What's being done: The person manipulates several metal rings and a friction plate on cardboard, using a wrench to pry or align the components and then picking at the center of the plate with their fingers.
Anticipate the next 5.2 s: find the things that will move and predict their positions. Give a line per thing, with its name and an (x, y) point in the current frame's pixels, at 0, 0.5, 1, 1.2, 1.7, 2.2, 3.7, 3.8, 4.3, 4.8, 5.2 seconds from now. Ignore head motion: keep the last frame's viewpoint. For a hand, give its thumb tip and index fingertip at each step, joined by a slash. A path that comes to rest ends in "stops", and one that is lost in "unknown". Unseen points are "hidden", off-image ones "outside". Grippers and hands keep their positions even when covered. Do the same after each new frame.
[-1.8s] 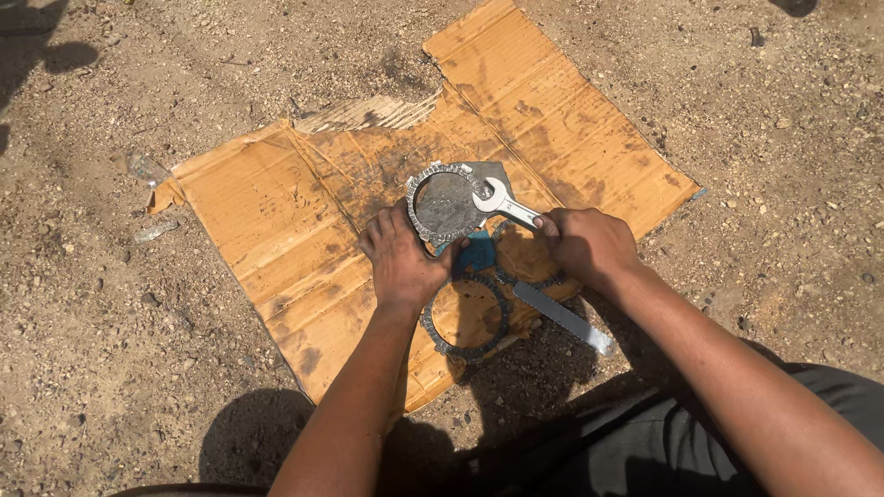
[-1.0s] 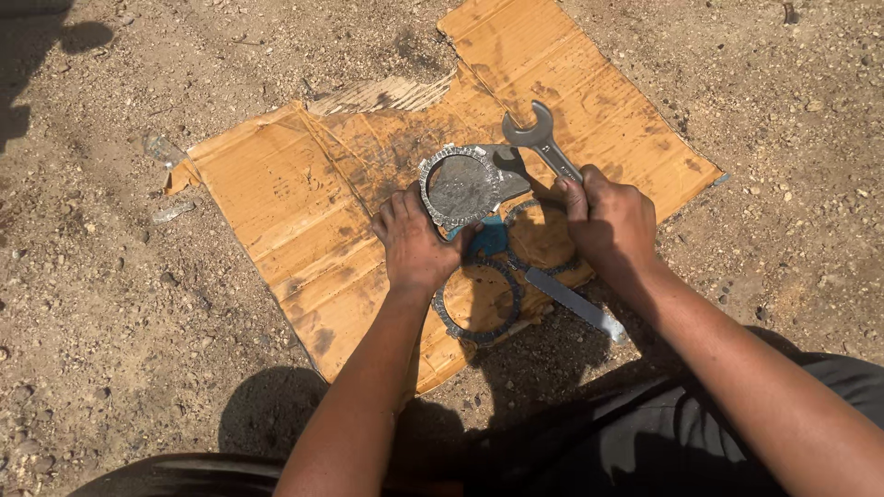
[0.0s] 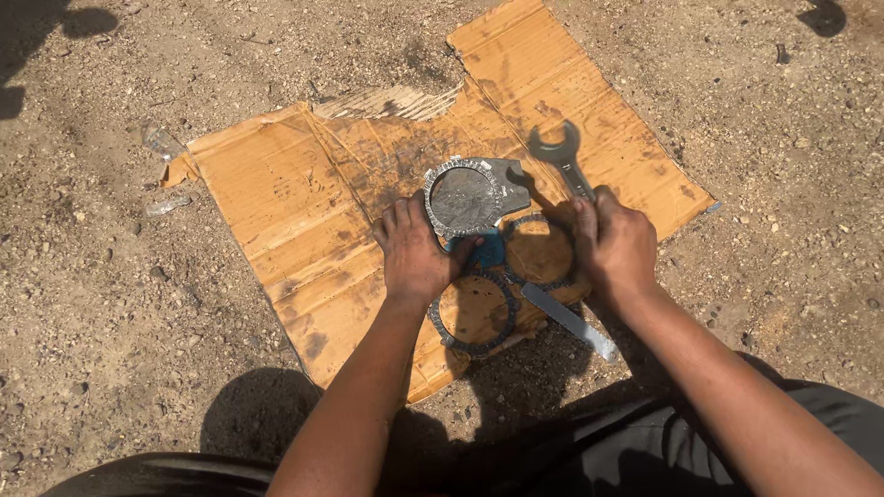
steel open-ended wrench: (581, 191) (560, 199) (553, 231) (581, 174) (556, 206) (546, 238) (620, 165) (600, 174) (555, 226) (558, 186) (549, 218)
silver clutch friction ring: (463, 197) (463, 194) (469, 199) (467, 186) (467, 206) (466, 201) (470, 193) (469, 193) (466, 187) (472, 183) (483, 202)
right hand: (559, 196)/(572, 211) (565, 214)/(582, 220) (555, 231)/(569, 242) (575, 195)/(589, 214) (553, 222)/(576, 237) (551, 229)/(557, 232) (616, 170)/(615, 198) (601, 179)/(604, 201) (564, 230)/(575, 236) (562, 212)/(574, 222) (561, 239)/(566, 241)

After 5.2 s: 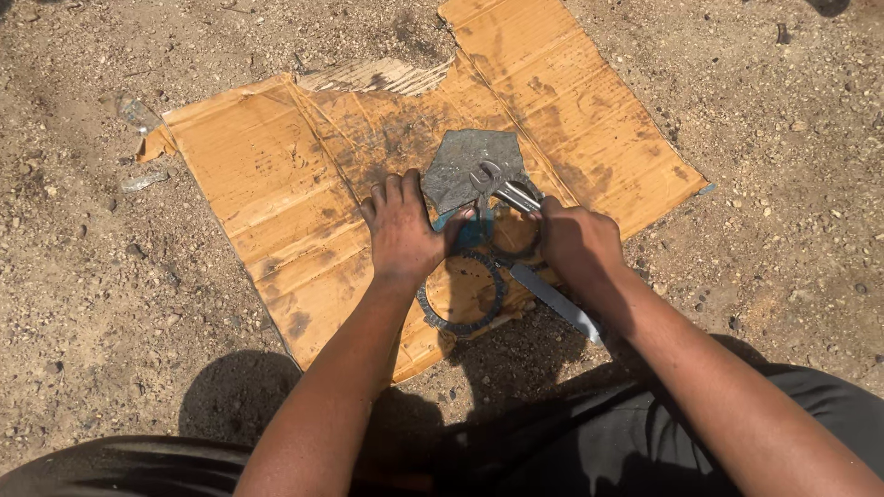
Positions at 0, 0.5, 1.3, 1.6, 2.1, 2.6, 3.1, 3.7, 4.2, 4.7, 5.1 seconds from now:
steel open-ended wrench: (532, 208) (533, 221) (606, 214) (615, 221) (603, 214) (591, 215) (591, 216) (553, 207) (557, 200) (538, 221) (556, 189)
silver clutch friction ring: (465, 193) (479, 219) (449, 203) (454, 224) (453, 206) (455, 200) (473, 195) (490, 185) (478, 178) stops
left hand: (474, 220)/(407, 180) (502, 226)/(479, 216) (405, 183)/(380, 174) (407, 223)/(365, 212) (424, 252)/(419, 255) (427, 221)/(419, 231) (436, 201)/(437, 211) (491, 231)/(484, 189) (473, 218)/(467, 192) (462, 218)/(464, 195) (465, 216)/(462, 195)
right hand: (544, 230)/(549, 232) (539, 234)/(552, 240) (619, 222)/(595, 248) (611, 244)/(613, 233) (602, 236)/(598, 220) (593, 228)/(583, 214) (588, 228)/(579, 216) (557, 230)/(554, 203) (570, 230)/(565, 188) (559, 230)/(545, 201) (564, 212)/(558, 165)

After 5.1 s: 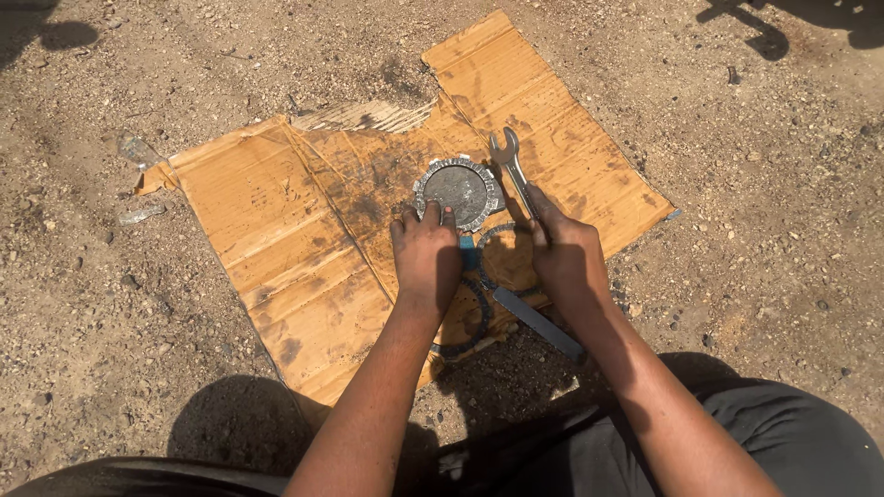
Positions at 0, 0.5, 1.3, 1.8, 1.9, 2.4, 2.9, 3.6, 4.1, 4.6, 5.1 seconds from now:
steel open-ended wrench: (528, 202) (559, 195) (569, 196) (579, 195) stops
silver clutch friction ring: (457, 193) (460, 193) (462, 168) (471, 189) (467, 191) (469, 200) (460, 204) (436, 202) stops
small blue sandpaper piece: (470, 254) (470, 254) (470, 254) (470, 254) (470, 254) (470, 253) (535, 211) (440, 170) (464, 173) (458, 174) (451, 174)
left hand: (445, 226)/(442, 208) (441, 233)/(446, 212) (416, 181)/(433, 185) (428, 213)/(438, 191) (423, 220)/(434, 197) (418, 227)/(434, 209) (443, 228)/(425, 183) (464, 240)/(421, 176) (460, 232)/(412, 173) (460, 231)/(414, 174) (469, 230)/(423, 170)
right hand: (531, 220)/(524, 178) (556, 204)/(566, 173) (568, 211)/(581, 186) (580, 209)/(589, 185) (581, 209)/(589, 183) (470, 263)/(490, 248) (540, 222)/(554, 236) (437, 174)/(446, 158) (460, 173)/(459, 158) (462, 177)/(449, 168) (453, 171)/(438, 157)

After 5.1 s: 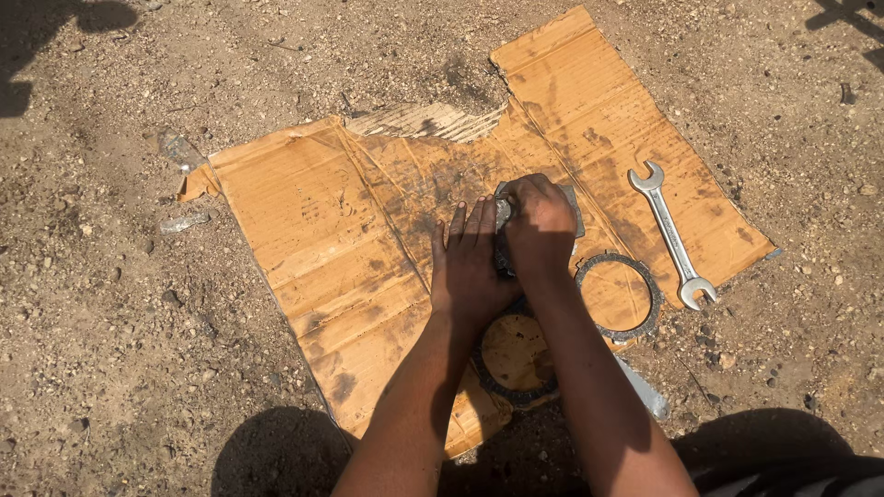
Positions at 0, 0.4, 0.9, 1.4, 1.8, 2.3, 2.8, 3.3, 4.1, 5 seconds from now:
silver clutch friction ring: (507, 236) (508, 201) (495, 224) (501, 211) (500, 208) (499, 211) (499, 211) (502, 208) (504, 217) (498, 217)
small blue sandpaper piece: (507, 196) (550, 203) (538, 225) (538, 231) (534, 222) (540, 208) (528, 230) (540, 199) (543, 216) (536, 222)
left hand: (537, 269)/(490, 196) (490, 209)/(462, 179) (519, 232)/(498, 172) (530, 267)/(512, 178) (527, 269)/(515, 181) (531, 270)/(517, 184) (529, 266)/(518, 181) (534, 259)/(515, 182) (533, 251)/(523, 186) (534, 256)/(524, 187)
right hand: (523, 200)/(508, 183) (555, 215)/(555, 203) (548, 224)/(550, 212) (542, 235)/(540, 221) (538, 227)/(542, 218) (547, 220)/(549, 210) (538, 233)/(533, 220) (552, 224)/(547, 209) (552, 216)/(543, 212) (544, 238)/(542, 228)

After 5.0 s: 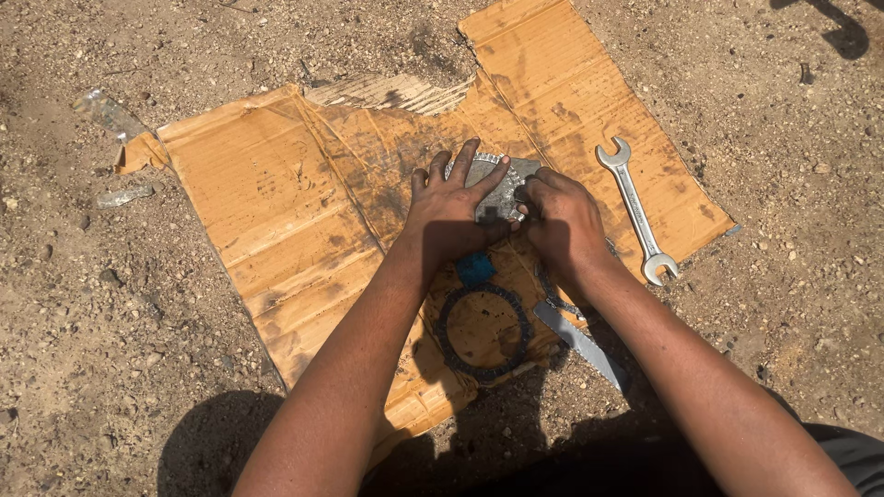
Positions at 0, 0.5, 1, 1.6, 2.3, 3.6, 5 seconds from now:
silver clutch friction ring: (482, 193) (484, 187) (494, 192) (494, 184) (489, 194) (482, 195) (503, 185)
small blue sandpaper piece: (521, 196) (520, 193) (533, 185) (523, 196) (532, 185) (524, 183) (543, 195)
right hand: (530, 214)/(527, 203) (543, 221)/(531, 200) (548, 221)/(542, 206) (535, 225)/(525, 201) (549, 224)/(537, 196) (539, 217)/(534, 192) (549, 207)/(543, 194)

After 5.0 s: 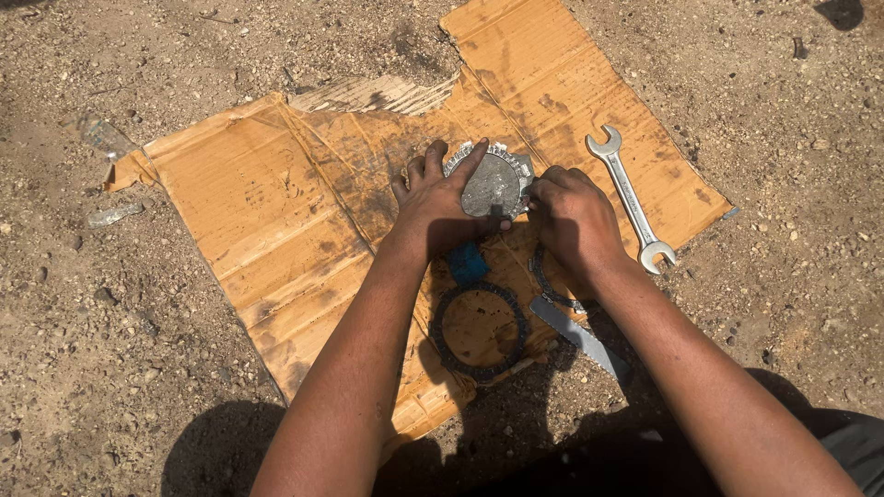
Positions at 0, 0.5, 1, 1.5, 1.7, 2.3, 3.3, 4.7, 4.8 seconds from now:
left hand: (511, 237)/(481, 148) (512, 239)/(481, 144) (517, 234)/(475, 143) (512, 224)/(472, 139) (506, 222)/(471, 139) (508, 221)/(470, 137) (504, 221)/(472, 135) (506, 239)/(464, 157) (511, 237)/(465, 162)

